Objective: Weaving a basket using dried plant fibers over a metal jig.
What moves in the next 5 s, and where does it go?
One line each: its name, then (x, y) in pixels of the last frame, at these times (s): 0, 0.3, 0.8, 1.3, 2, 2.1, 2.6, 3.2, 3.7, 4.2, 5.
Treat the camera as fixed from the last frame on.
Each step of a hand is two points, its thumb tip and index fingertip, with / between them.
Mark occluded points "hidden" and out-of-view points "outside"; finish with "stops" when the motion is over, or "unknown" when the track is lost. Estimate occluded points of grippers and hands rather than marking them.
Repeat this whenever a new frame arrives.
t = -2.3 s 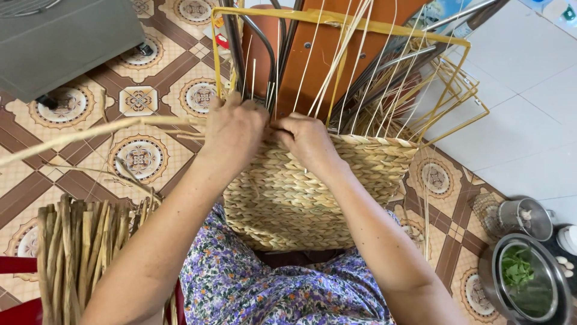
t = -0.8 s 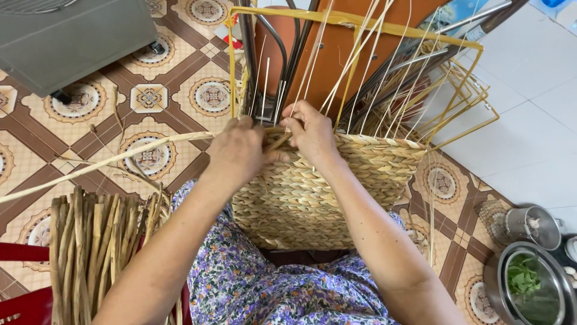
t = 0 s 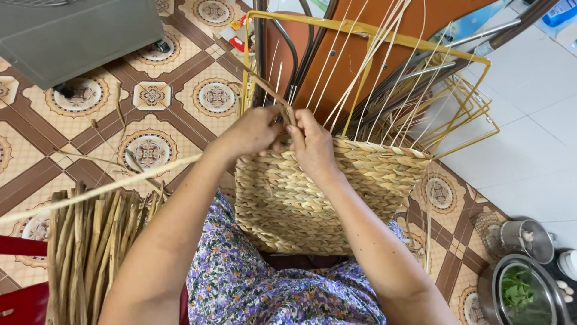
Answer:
long pale dried fiber strand: (117, 184) (118, 208) (134, 205) (131, 213) (169, 38) (243, 44) (228, 55) (109, 159) (119, 168) (114, 185) (135, 194)
short brownish dried fiber strand: (252, 74) (272, 92) (261, 132) (267, 136) (232, 179) (241, 180) (249, 185) (240, 187) (251, 128) (265, 95) (244, 127)
left hand: (278, 122)/(281, 119) (283, 137)/(279, 137) (251, 134)/(244, 128) (254, 147)/(254, 129) (260, 123)/(255, 117) (267, 123)/(266, 111) (274, 137)/(274, 128) (269, 144)/(238, 135) (249, 129)/(248, 123) (258, 123)/(257, 124) (245, 122)/(234, 125)
right hand: (291, 126)/(290, 125) (293, 123)/(287, 122) (282, 125)/(283, 126) (280, 126)/(274, 123) (275, 126)/(275, 127) (279, 125)/(279, 125) (280, 125)/(271, 124) (272, 122)/(272, 117) (261, 127)/(263, 121) (275, 121)/(276, 115) (256, 124)/(258, 120)

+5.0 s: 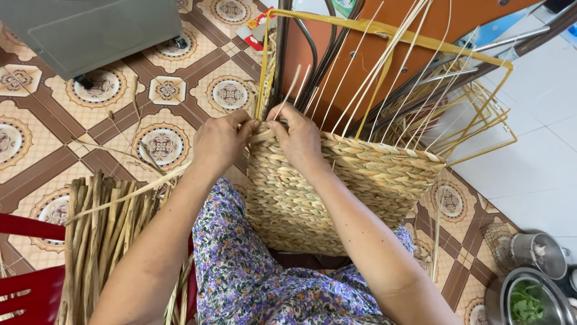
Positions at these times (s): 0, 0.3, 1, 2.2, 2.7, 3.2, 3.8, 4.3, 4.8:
woven basket on yellow metal frame: (344, 170) (343, 168) (336, 167) (343, 166) (346, 171) (342, 162) stops
long pale dried fiber strand: (149, 188) (149, 196) (171, 177) (179, 172) (195, 168) (148, 180) (148, 171) (153, 174) (136, 158)
long tan dried fiber strand: hidden hidden (166, 232) (177, 211) (116, 226) (175, 185) (162, 160) (145, 187) (129, 168)
short brownish dried fiber strand: (257, 126) (255, 129) (230, 132) (234, 130) (231, 136) hidden hidden hidden hidden
left hand: (258, 122)/(247, 124) (247, 127)/(244, 133) (167, 211)/(162, 212) (179, 201)/(182, 197) (111, 186)/(125, 182) (258, 134)/(265, 120) (262, 122)/(264, 112) (263, 131)/(258, 114) (249, 130)/(239, 115)
right hand: (268, 124)/(270, 120) (268, 121)/(269, 119) (271, 123)/(264, 117) (271, 125)/(265, 117) (269, 128)/(268, 120) (280, 128)/(280, 128) (277, 137)/(279, 133) (269, 103)/(273, 105) (255, 127)/(255, 111)

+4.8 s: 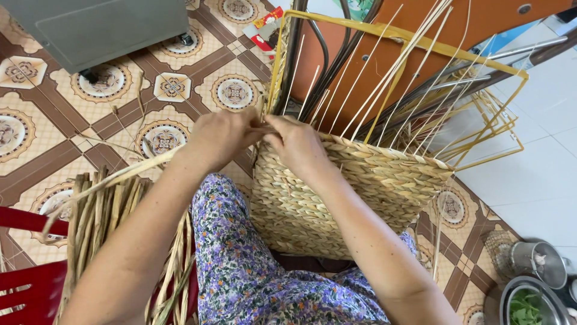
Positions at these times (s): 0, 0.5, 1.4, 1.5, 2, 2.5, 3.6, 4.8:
long pale dried fiber strand: (144, 166) (136, 47) (253, 63) (254, 66) (143, 89) (170, 121) (128, 125) (301, 59)
long tan dried fiber strand: (135, 174) (108, 128) (239, 179) (237, 183) (220, 212) (225, 204) (196, 181) (170, 191)
left hand: (257, 138)/(247, 123) (274, 128)/(258, 117) (228, 89)/(237, 102) (242, 90)/(242, 103) (130, 90)/(157, 92) (245, 220)/(252, 209) (253, 118)/(254, 117) (261, 128)/(267, 123)
right hand: (264, 136)/(264, 120) (276, 116)/(282, 107) (268, 123)/(267, 117) (268, 125)/(268, 116) (271, 124)/(267, 114) (235, 104)/(231, 98) (249, 110)/(239, 96) (282, 152)/(284, 145)

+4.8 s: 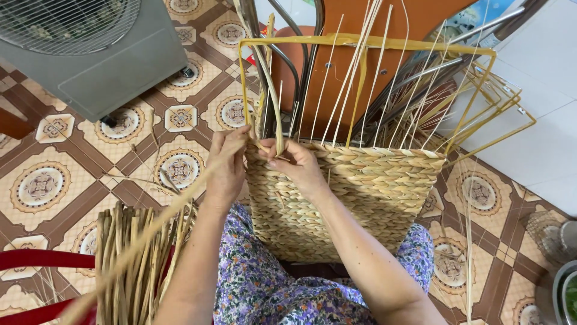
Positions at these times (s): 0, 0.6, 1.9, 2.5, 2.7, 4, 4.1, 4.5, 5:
long pale dried fiber strand: (266, 72) (392, 171) (402, 206) (403, 180) (392, 192) (378, 172) (376, 166) (387, 67) (393, 144)
long tan dried fiber strand: (167, 215) (354, 191) (333, 243) (417, 98) (421, 78) (319, 184) (321, 185) (366, 196) (337, 214)
left hand: (245, 143)/(248, 138) (256, 138)/(256, 129) (257, 126)/(266, 126) (265, 137)/(269, 135) (266, 133)/(267, 135) (274, 128)/(269, 122) (273, 128)/(270, 122) (278, 129)/(272, 128) (280, 134)/(283, 128)
right hand: (270, 162)/(269, 156) (327, 188)/(327, 191) (311, 149)/(315, 143) (283, 131)/(277, 125) (279, 130)/(275, 128) (293, 163)/(302, 155) (300, 176)/(309, 171) (298, 133)/(298, 128) (290, 137)/(297, 129)

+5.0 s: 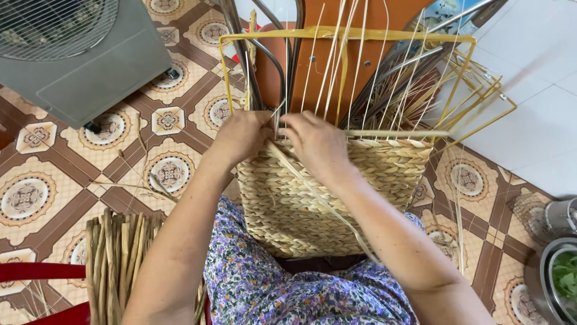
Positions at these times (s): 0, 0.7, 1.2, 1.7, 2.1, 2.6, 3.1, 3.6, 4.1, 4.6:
long pale dried fiber strand: (379, 134) (382, 148) (390, 145) (368, 110) (385, 113) (401, 153) (399, 151) (386, 156) (393, 166) (398, 164)
long tan dried fiber strand: (329, 206) (328, 190) (399, 150) (384, 206) (362, 184) (368, 189) (410, 101) (325, 83) (394, 145) (404, 146)
left hand: (268, 131)/(271, 124) (274, 134)/(266, 117) (282, 135)/(279, 132) (274, 126)/(275, 129) (284, 133)/(284, 131) (278, 136)/(272, 129) (299, 132)/(290, 129) (285, 126)/(288, 127) (299, 128)/(302, 130) (299, 144)/(275, 133)
right hand: (278, 133)/(284, 124) (300, 156)/(309, 146) (295, 132)/(295, 125) (298, 126)/(293, 126) (335, 134)/(334, 106) (326, 156)/(334, 148) (310, 138)/(309, 132) (296, 131)/(294, 130) (338, 156)/(343, 150) (334, 168)/(340, 159)

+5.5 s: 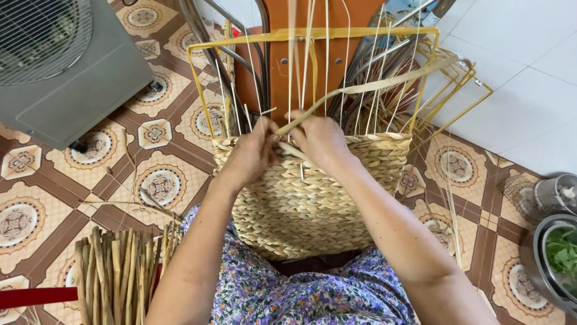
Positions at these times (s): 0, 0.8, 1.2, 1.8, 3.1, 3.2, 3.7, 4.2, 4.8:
long pale dried fiber strand: (361, 88) (379, 144) (375, 143) (379, 147) (360, 189) (362, 172) (358, 78) (343, 114) (317, 104)
long tan dried fiber strand: (352, 190) (349, 187) (345, 187) (352, 47) (411, 157) (397, 159) (384, 182) (405, 198) (401, 207)
left hand: (276, 135)/(275, 138) (277, 126)/(283, 127) (289, 135)/(288, 129) (288, 137)/(287, 137) (301, 130)/(299, 124) (308, 140)/(312, 131) (312, 149)/(302, 145) (308, 128)/(305, 131) (310, 135)/(310, 136)
right hand: (293, 131)/(291, 126) (319, 148)/(338, 152) (310, 175)/(312, 165) (305, 125)/(303, 126) (313, 200)/(313, 185) (345, 176)/(341, 167) (310, 131)/(311, 121) (323, 126)/(325, 95) (324, 126)/(320, 125)

